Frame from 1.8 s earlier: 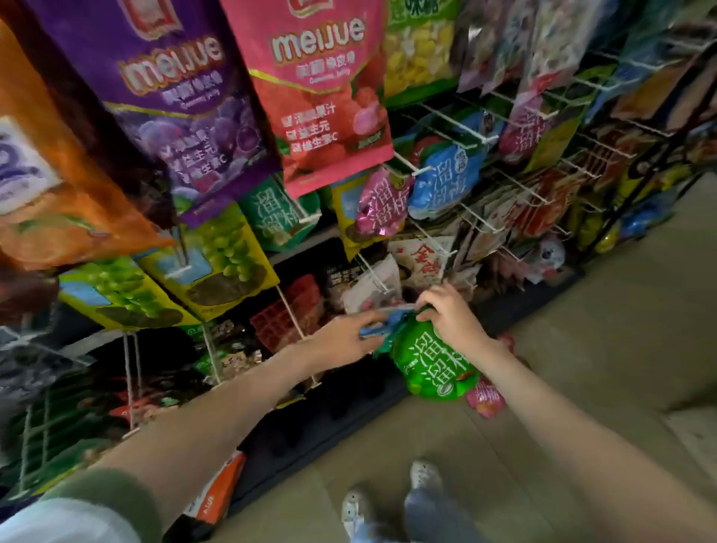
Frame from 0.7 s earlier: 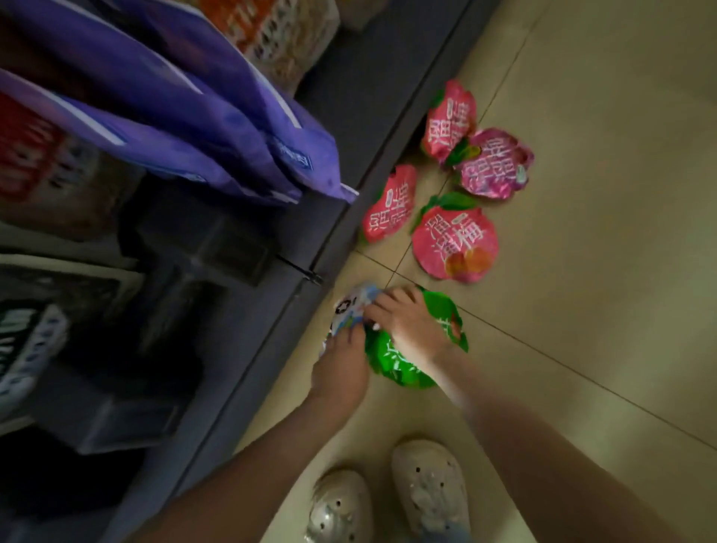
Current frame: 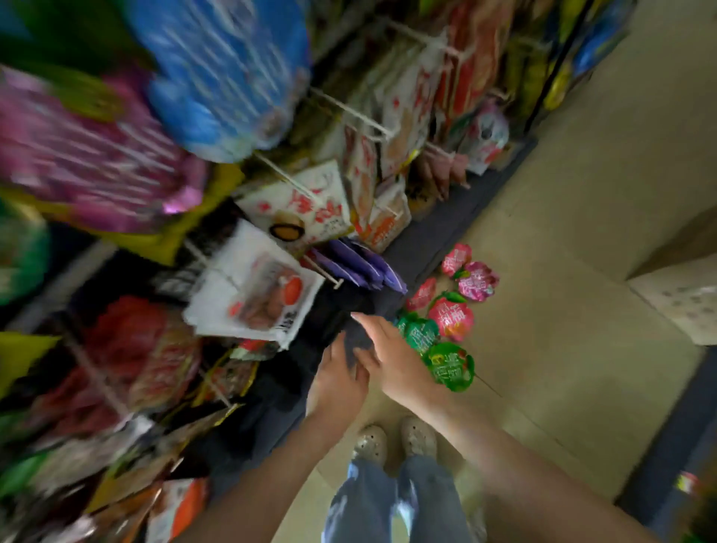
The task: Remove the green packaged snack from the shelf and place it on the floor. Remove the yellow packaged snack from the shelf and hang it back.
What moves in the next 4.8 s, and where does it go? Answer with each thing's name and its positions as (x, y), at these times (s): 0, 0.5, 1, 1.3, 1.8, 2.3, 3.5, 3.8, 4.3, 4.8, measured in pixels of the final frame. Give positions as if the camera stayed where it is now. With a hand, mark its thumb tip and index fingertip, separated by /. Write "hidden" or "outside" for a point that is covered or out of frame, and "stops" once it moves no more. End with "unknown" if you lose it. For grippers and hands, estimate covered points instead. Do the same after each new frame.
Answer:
yellow raisin bag: (20, 360) (20, 360) (20, 360) outside outside outside outside outside outside outside
left hand: (362, 358)/(343, 329) outside outside outside outside outside outside outside outside outside
right hand: (360, 344)/(352, 309) outside outside outside outside outside outside outside outside outside

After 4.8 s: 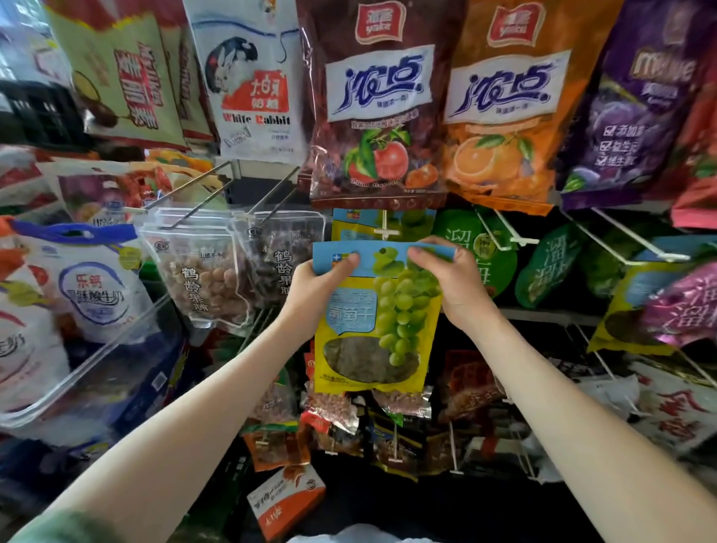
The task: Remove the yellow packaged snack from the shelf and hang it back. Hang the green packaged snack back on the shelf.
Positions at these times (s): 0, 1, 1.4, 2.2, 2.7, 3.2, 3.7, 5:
yellow raisin bag: (376, 316) (385, 262) (402, 261) stops
round green plum packet: (479, 249) (479, 249) (479, 249) (479, 249) (475, 256) (487, 286) (466, 304) (487, 277)
left hand: (355, 257)/(357, 258) (398, 289)/(387, 235) (489, 334)/(462, 276) (551, 292)/(535, 273) (458, 307)/(464, 262) (476, 254)/(423, 244) (433, 271)/(440, 265) (449, 249)/(424, 256)
right hand: (406, 254)/(414, 253) (418, 231)/(434, 217) (543, 293)/(554, 275) (627, 312)/(624, 300) (486, 254)/(501, 235) (516, 271)/(509, 255) (510, 267)/(522, 235) (526, 269)/(516, 269)

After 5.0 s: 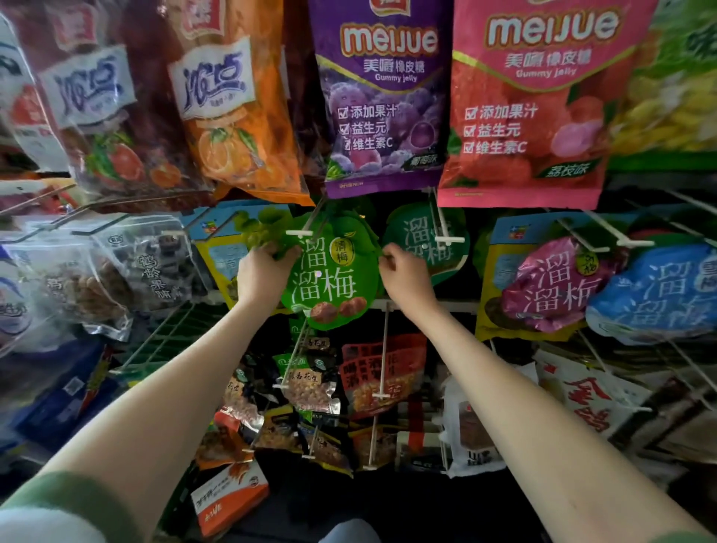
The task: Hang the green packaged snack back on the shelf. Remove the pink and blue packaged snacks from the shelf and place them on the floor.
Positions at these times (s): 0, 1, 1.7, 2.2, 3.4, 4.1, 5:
round green plum packet: (329, 270) (335, 247) (349, 244) (340, 239) (334, 253) stops
shiny magenta plum packet: (555, 284) (555, 284) (555, 284) (555, 284) (555, 290) (572, 330) (522, 475)
round blue plum packet: (659, 291) (659, 291) (659, 291) (659, 291) (659, 291) (650, 284) (693, 479)
left hand: (296, 244)/(282, 252) (356, 291)/(339, 238) (360, 276)/(325, 229) (355, 285)/(326, 224) (564, 269)/(535, 228) (560, 256)/(561, 257) (527, 404)/(529, 411)
right hand: (382, 259)/(375, 259) (349, 274)/(373, 234) (374, 282)/(398, 232) (357, 289)/(342, 239) (606, 296)/(605, 262) (708, 278)/outside outside

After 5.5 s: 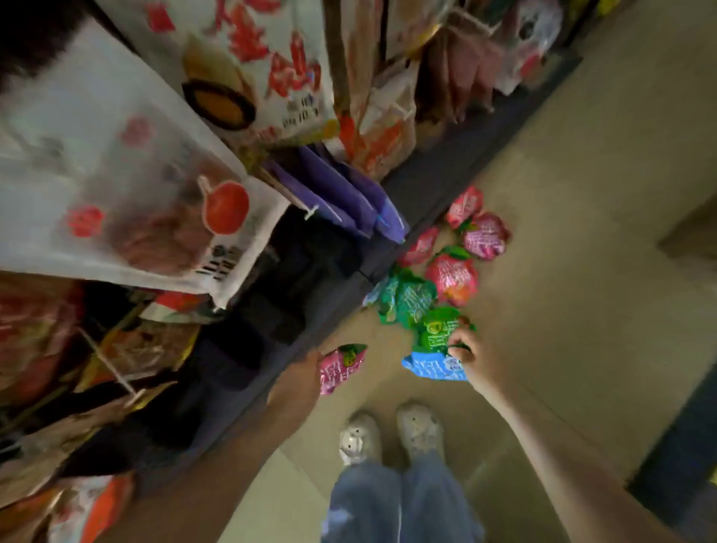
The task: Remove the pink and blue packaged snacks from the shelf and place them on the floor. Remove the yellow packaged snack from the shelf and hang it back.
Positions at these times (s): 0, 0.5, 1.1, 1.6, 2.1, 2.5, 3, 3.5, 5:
round blue plum packet: (437, 364) (375, 351) stops
left hand: (320, 355)/(326, 363) (321, 360)/(324, 354) (359, 351)/(347, 320) unknown
right hand: (455, 352)/(451, 350) (378, 332)/(374, 330) (380, 321)/(372, 295) unknown

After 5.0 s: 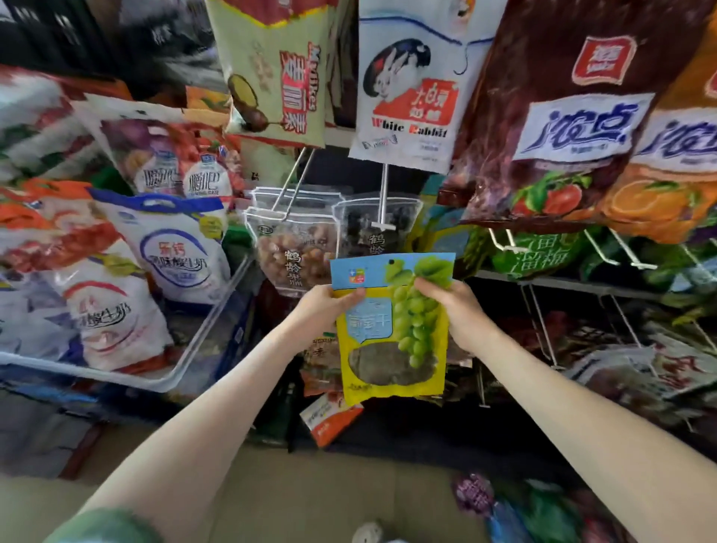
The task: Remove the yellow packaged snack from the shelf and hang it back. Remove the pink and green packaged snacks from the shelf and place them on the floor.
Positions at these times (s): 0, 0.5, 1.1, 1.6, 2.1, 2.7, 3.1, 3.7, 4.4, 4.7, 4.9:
yellow raisin bag: (392, 327) (440, 336) (458, 307) (454, 302) (454, 257) (447, 269) stops
left hand: (365, 290)/(363, 296) (439, 294)/(437, 293) (465, 250)/(450, 276) (460, 250)/(434, 283) (444, 289)/(466, 246) (600, 345)/(597, 297) outside outside outside outside outside
right hand: (413, 284)/(410, 280) (491, 279)/(483, 280) (497, 240)/(490, 238) (504, 238)/(500, 243) (512, 205)/(523, 193) (638, 319)/(637, 288) outside outside outside outside outside

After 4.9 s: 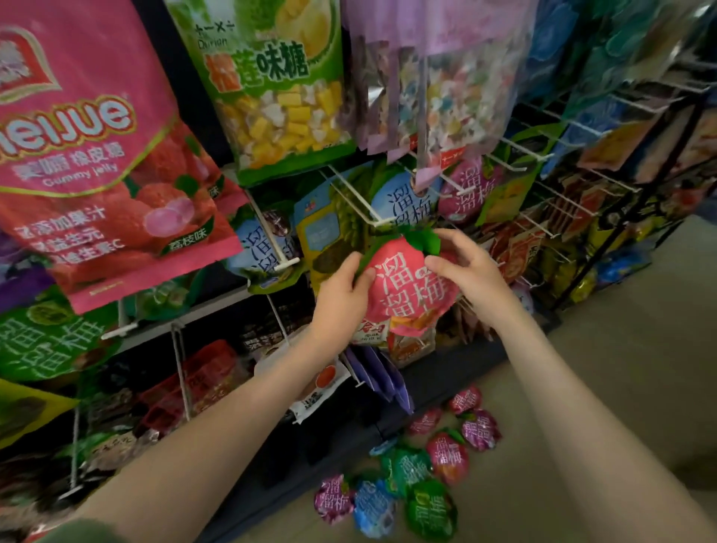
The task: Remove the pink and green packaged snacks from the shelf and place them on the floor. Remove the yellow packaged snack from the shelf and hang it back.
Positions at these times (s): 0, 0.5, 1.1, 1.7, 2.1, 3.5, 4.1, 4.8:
pink and green plum packet: (408, 281) (427, 445) (412, 493) (450, 511) hidden hidden hidden hidden
yellow raisin bag: (333, 227) (333, 227) (333, 227) (333, 227) (333, 227) (377, 300) (209, 409) outside
left hand: (371, 262)/(360, 244) (392, 418)/(390, 400) (393, 481)/(395, 465) (413, 385)/(417, 364) (296, 285)/(293, 270) (355, 304)/(332, 273) (102, 436)/(90, 416) outside
right hand: (423, 259)/(422, 238) (441, 421)/(439, 419) (415, 472)/(427, 461) (431, 365)/(440, 336) (321, 282)/(335, 228) (369, 277)/(348, 270) (174, 374)/(183, 360) outside

